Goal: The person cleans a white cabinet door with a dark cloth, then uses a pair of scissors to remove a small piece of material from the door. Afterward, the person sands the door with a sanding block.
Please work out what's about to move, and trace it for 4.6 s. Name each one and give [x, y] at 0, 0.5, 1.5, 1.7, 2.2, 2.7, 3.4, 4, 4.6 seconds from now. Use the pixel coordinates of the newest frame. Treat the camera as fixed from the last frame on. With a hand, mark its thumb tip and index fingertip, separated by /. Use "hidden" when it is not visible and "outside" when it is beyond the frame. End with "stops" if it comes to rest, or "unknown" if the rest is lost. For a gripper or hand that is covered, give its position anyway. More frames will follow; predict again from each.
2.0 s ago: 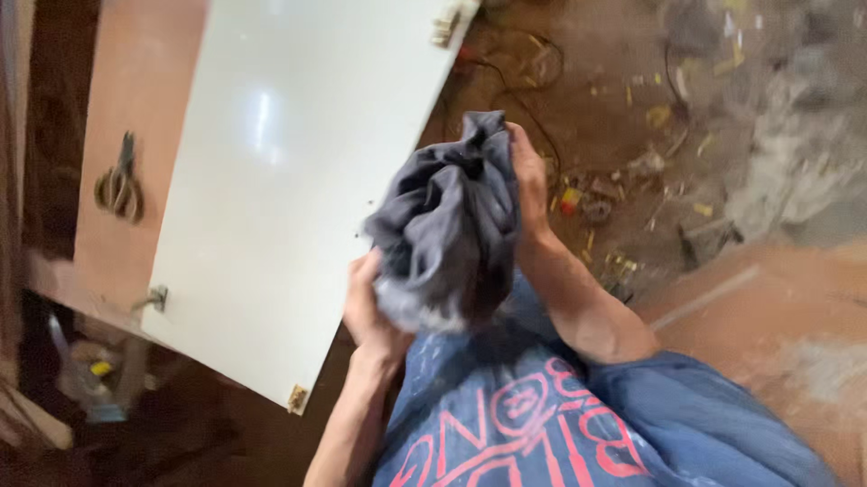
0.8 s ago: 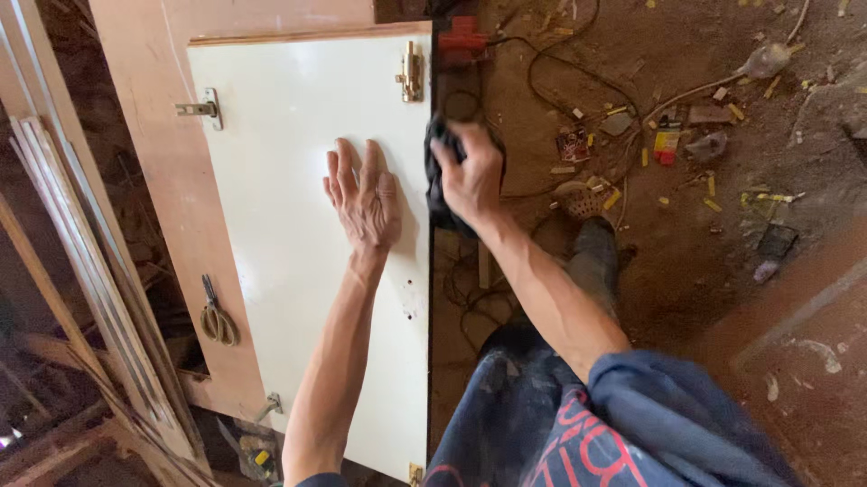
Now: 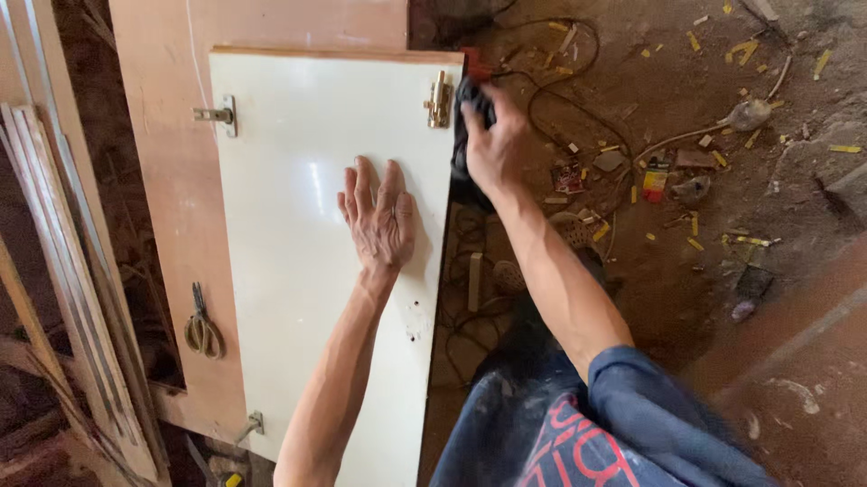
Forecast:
dark cloth: [470, 142] [482, 202] [466, 172] [481, 183] [481, 169] [472, 164] [458, 234] [447, 313] [482, 226]
right hand: [470, 103]/[474, 95] [451, 215]/[457, 204] [460, 145]/[462, 138] [452, 218]/[457, 208] [452, 200]/[454, 191] [458, 173]/[461, 157] [453, 204]/[456, 188] [442, 286]/[450, 277] [442, 282]/[452, 264]

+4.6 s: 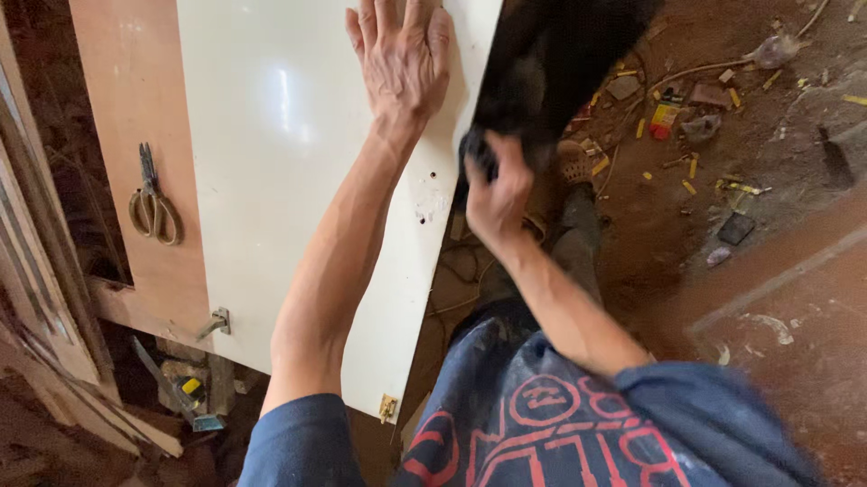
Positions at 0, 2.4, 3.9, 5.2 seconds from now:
dark cloth: [528, 88] [482, 135] [478, 146] [441, 287]
left hand: [438, 21]/outside [424, 57]/[413, 28] [385, 211]/[368, 181] unknown
right hand: [469, 156]/[477, 142] [480, 112]/[490, 98] [474, 145]/[479, 126] [426, 295]/[437, 278]

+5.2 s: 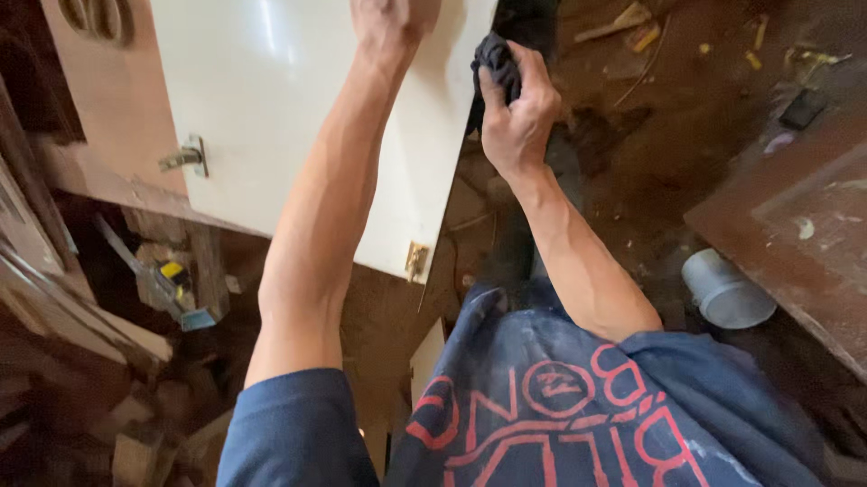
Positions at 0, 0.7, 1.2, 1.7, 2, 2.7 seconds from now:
dark cloth: [504, 61] [476, 151] [461, 203] [499, 127] [507, 66] outside
right hand: [482, 69]/[497, 53] [464, 152]/[476, 136] [447, 200]/[459, 185] [454, 186]/[462, 176] [497, 9]/[503, 1] outside

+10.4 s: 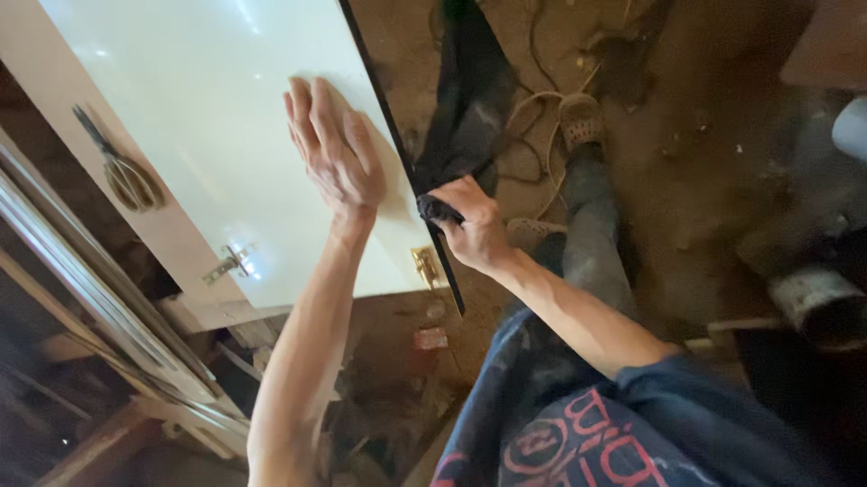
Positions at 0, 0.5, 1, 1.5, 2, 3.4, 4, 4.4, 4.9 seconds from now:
dark cloth: [461, 122] [450, 100] [531, 118] [441, 37] [395, 41] outside [395, 20] [433, 111] [417, 56]
left hand: [351, 121]/[317, 86] [379, 123]/[315, 86] [387, 119]/[310, 84] [326, 94]/[299, 68] [319, 93]/[290, 64] [331, 94]/[299, 63] [334, 96]/[300, 65] [332, 90]/[298, 60] [336, 101]/[302, 69]
right hand: [423, 202]/[422, 191] [418, 179]/[418, 163] [461, 144]/[466, 125] [392, 132]/[398, 115] [374, 105]/[385, 100] outside/[357, 2] outside [409, 177]/[424, 173] outside

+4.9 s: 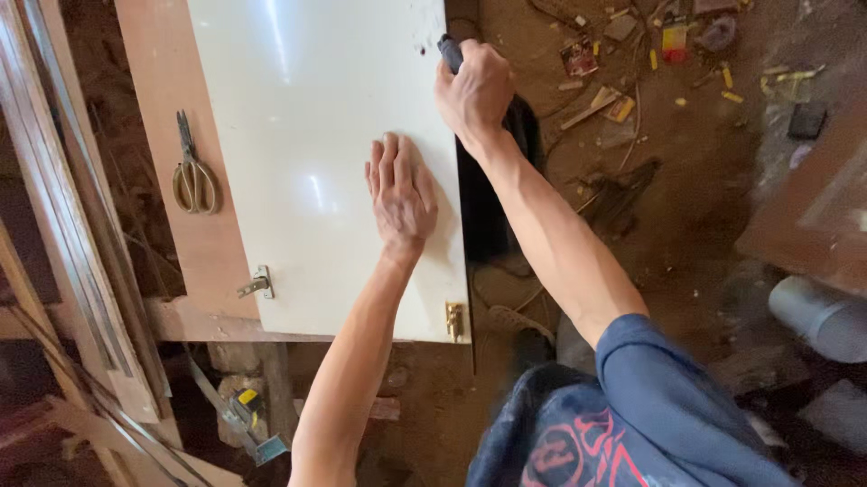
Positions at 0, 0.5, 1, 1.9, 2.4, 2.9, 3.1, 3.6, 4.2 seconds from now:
dark cloth: [490, 156] outside outside outside outside outside outside [457, 13] outside
left hand: [420, 170]/[402, 140] [407, 56]/[385, 21] [407, 54]/[386, 21] [407, 53]/[385, 20] [408, 54]/[386, 21] [409, 53]/[386, 17] stops
right hand: [447, 68]/[457, 79] outside outside outside outside unknown

